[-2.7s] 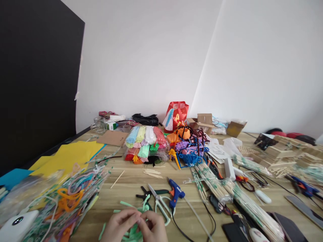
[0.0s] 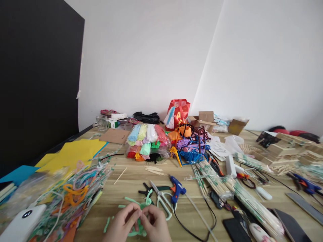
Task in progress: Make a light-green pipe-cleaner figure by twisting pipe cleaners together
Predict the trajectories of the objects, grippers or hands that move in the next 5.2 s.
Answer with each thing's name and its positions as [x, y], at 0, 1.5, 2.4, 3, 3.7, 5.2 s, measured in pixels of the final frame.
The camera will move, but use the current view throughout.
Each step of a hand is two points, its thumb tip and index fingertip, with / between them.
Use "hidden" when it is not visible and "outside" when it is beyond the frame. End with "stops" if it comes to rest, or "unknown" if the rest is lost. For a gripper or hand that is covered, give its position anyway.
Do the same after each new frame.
left hand: [143, 210]/[140, 221] [139, 208]/[141, 212] [145, 209]/[147, 211] [146, 207]/[144, 216] [142, 210]/[145, 213] [143, 208]/[146, 211]
right hand: [138, 214]/[139, 220] [144, 211]/[142, 215] [147, 209]/[145, 219] [145, 212]/[145, 220] [146, 210]/[145, 217] [148, 208]/[147, 216]

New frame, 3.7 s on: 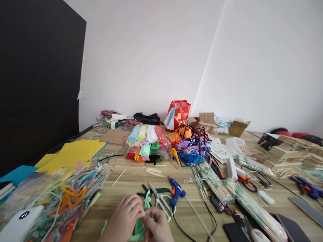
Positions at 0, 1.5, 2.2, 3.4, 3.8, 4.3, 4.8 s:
light-green pipe-cleaner figure: [140, 227] [140, 224] [140, 220] [138, 218] [137, 215] [137, 214] [140, 216]
left hand: [140, 213]/[143, 216] [141, 211]/[144, 214] [135, 234]/[142, 213] [135, 207]/[134, 203] [134, 207]/[136, 201] [133, 212]/[139, 203] [138, 216]/[141, 207]
right hand: [144, 213]/[144, 220] [147, 211]/[145, 219] [147, 208]/[145, 214] [141, 213]/[138, 213] [138, 212]/[135, 217] [137, 213]/[135, 216] [142, 209]/[139, 214]

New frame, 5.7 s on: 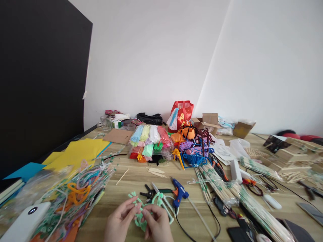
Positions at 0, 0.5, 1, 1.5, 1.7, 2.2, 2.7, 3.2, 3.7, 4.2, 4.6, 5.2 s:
light-green pipe-cleaner figure: [141, 215] [141, 216] [143, 216] [143, 216] [144, 215] [143, 216] [144, 215] [143, 215] [141, 223] [140, 221] [141, 222] [144, 220]
left hand: [140, 206]/[140, 201] [138, 208]/[141, 206] [138, 209]/[141, 210] [140, 211]/[141, 217] [144, 211]/[144, 215] [145, 212]/[143, 214] [144, 212]/[144, 215] [145, 210]/[144, 214] [144, 205]/[143, 205] [142, 203]/[141, 207] [139, 213]/[137, 220] [144, 214]/[142, 219]

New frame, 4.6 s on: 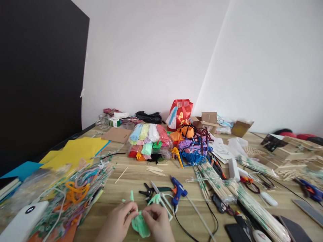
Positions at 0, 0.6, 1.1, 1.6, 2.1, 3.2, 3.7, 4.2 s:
left hand: [138, 211]/[136, 218] [143, 213]/[141, 217] [140, 213]/[137, 220] [141, 209]/[141, 212] [142, 211]/[144, 212] [142, 212]/[145, 219] [146, 209]/[145, 216] [142, 211]/[145, 217]
right hand: [141, 211]/[142, 216] [142, 212]/[141, 218] [139, 217]/[137, 220] [142, 212]/[141, 218] [145, 210]/[142, 218] [144, 214]/[142, 228] [145, 214]/[143, 222] [146, 212]/[145, 221]

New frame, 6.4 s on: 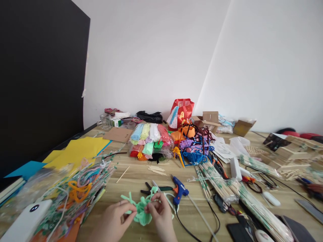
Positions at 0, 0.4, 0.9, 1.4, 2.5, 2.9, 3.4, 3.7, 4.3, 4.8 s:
light-green pipe-cleaner figure: [142, 211] [146, 216] [147, 219] [147, 219] [148, 220] [147, 220] [147, 220] [148, 220] [148, 218] [147, 210]
left hand: [135, 214]/[138, 218] [147, 208]/[150, 206] [148, 203]/[151, 204] [149, 205]/[151, 206] [148, 204]/[149, 204] [147, 205]/[147, 203] [146, 202]/[146, 205] [148, 202]/[150, 203] [145, 210]/[149, 207] [135, 214]/[137, 221]
right hand: [149, 203]/[152, 201] [144, 214]/[143, 214] [149, 205]/[147, 208] [149, 207]/[147, 209] [150, 205]/[146, 206] [149, 207]/[145, 206] [148, 207]/[143, 208] [150, 207]/[145, 208] [148, 207]/[145, 209] [142, 216]/[138, 219]

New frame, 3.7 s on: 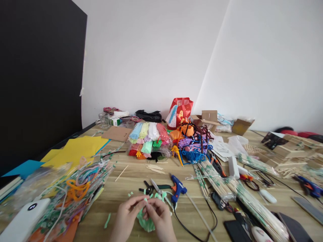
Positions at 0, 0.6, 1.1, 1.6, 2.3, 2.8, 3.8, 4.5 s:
light-green pipe-cleaner figure: [145, 218] [146, 216] [145, 208] [144, 212] [145, 215] [146, 216] [146, 216] [147, 230]
left hand: [146, 200]/[148, 201] [143, 208]/[147, 205] [133, 212]/[135, 219] [141, 203]/[139, 211] [143, 204]/[145, 204] [147, 204]/[150, 203] [150, 203]/[150, 208] [145, 199]/[149, 200]
right hand: [148, 205]/[143, 206] [146, 205]/[143, 207] [140, 214]/[136, 217] [143, 208]/[140, 210] [146, 206]/[143, 208] [146, 207]/[145, 213] [148, 208]/[144, 213] [152, 208]/[151, 210]

